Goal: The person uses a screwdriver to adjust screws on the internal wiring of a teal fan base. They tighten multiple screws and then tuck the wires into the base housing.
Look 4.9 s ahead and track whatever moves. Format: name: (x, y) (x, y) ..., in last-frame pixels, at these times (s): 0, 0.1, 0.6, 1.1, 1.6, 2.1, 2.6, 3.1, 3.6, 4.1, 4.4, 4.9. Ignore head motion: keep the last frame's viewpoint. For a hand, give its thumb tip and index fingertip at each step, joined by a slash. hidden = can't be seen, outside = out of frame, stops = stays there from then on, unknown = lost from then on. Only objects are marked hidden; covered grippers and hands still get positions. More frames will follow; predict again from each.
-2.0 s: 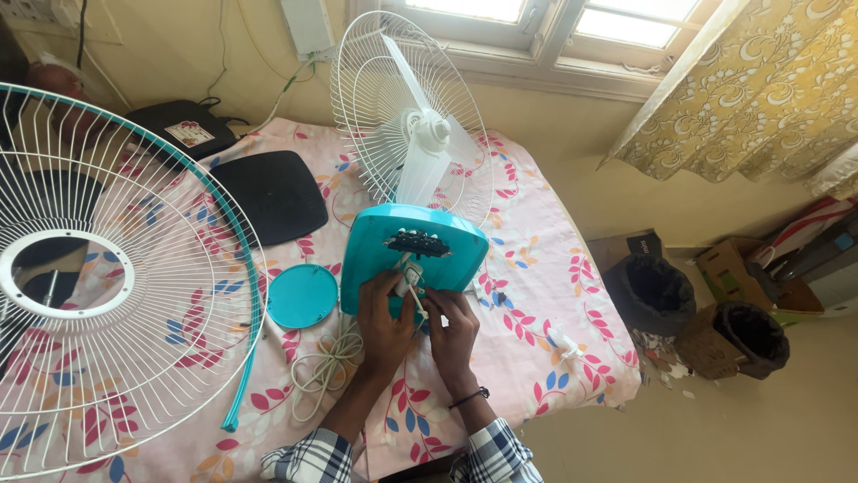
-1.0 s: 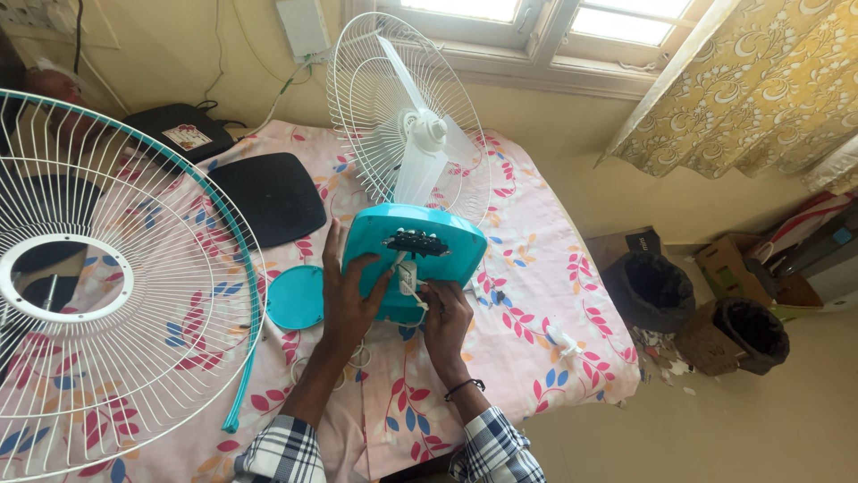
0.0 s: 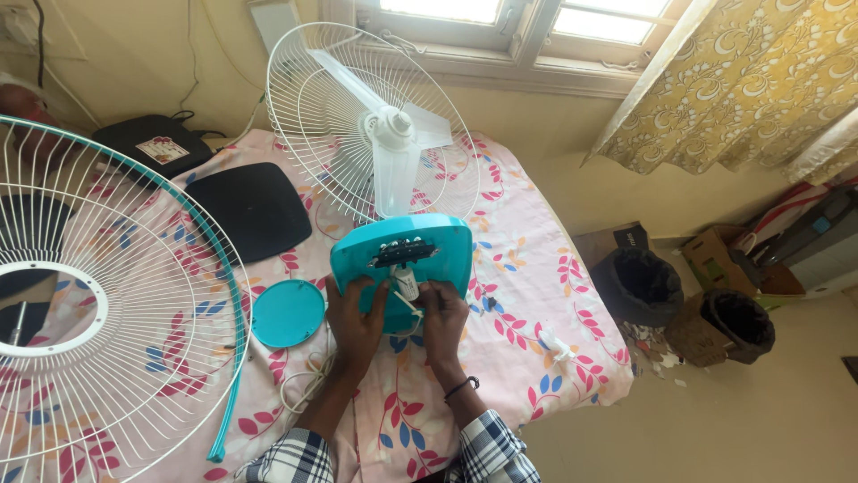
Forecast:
teal table fan with white blades and rear guard: (401, 235) (404, 232) (421, 232) stops
left hand: (386, 285)/(370, 279) (393, 290)/(384, 282) (421, 308)/(400, 279) (422, 300)/(402, 280) (433, 286)/(404, 274) (428, 288)/(406, 278) (426, 290)/(406, 277) stops
right hand: (424, 284)/(420, 284) (426, 282)/(419, 284) (433, 283)/(424, 285) (436, 282)/(426, 284) (433, 282)/(425, 284) (429, 280)/(420, 283) (440, 294)/(445, 282) (435, 291)/(433, 284) stops

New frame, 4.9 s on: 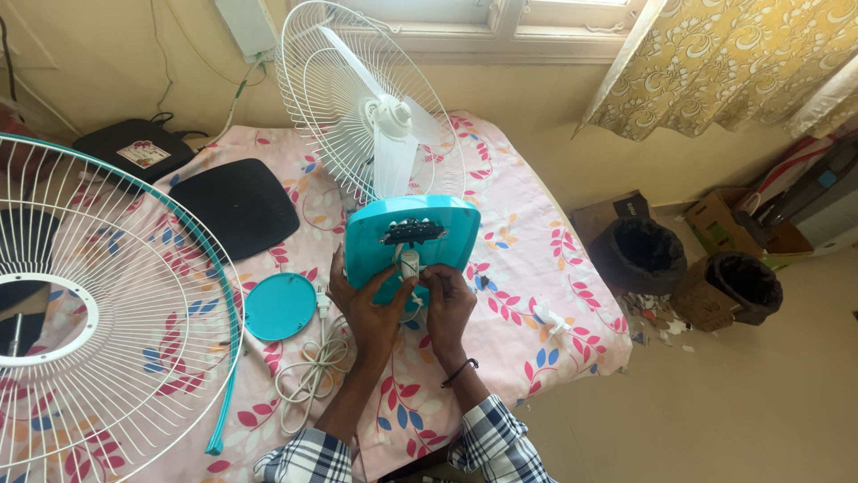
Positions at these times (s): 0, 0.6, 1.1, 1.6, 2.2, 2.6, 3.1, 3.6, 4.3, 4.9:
teal table fan with white blades and rear guard: (412, 215) (412, 214) (387, 216) (387, 218) (390, 220) stops
left hand: (414, 283)/(396, 270) (381, 241)/(326, 195) (340, 229)/(338, 213) (341, 237)/(339, 222) (348, 238)/(343, 223) (348, 238)/(341, 227) (346, 237)/(339, 225) (351, 238)/(340, 225) (371, 257)/(343, 230) (379, 271)/(321, 241)

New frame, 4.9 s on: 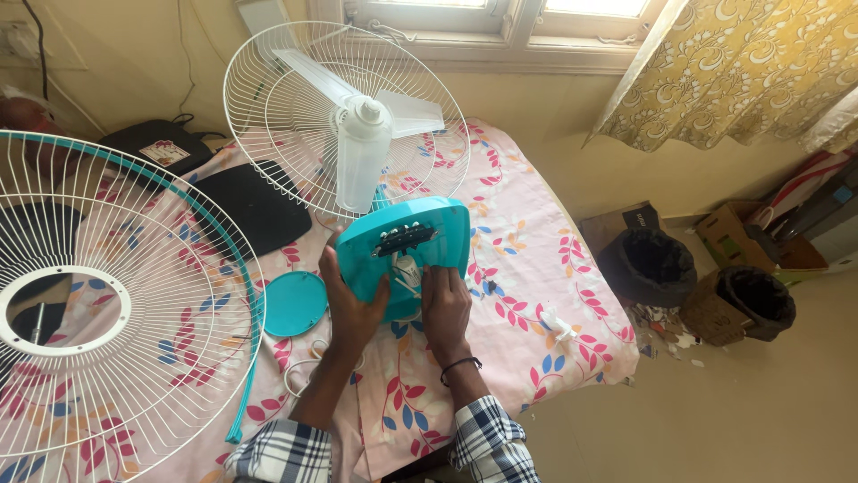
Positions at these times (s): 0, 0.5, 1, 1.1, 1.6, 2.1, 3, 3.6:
teal table fan with white blades and rear guard: (401, 220) (402, 218) (406, 218) (407, 218) (416, 218) (423, 217) (421, 219) (369, 227)
left hand: (385, 272)/(329, 242) (412, 287)/(397, 259) (411, 284)/(397, 258) (411, 284)/(398, 258) (413, 285)/(401, 255) (402, 293)/(405, 256) (367, 251)/(362, 222) (296, 243)/(312, 256)
right hand: (425, 269)/(429, 269) (427, 267)/(430, 267) (444, 276)/(442, 276) (458, 278)/(453, 279) (469, 282)/(477, 272) (426, 308)/(423, 302) (485, 303)/(490, 293) (465, 299)/(470, 286)

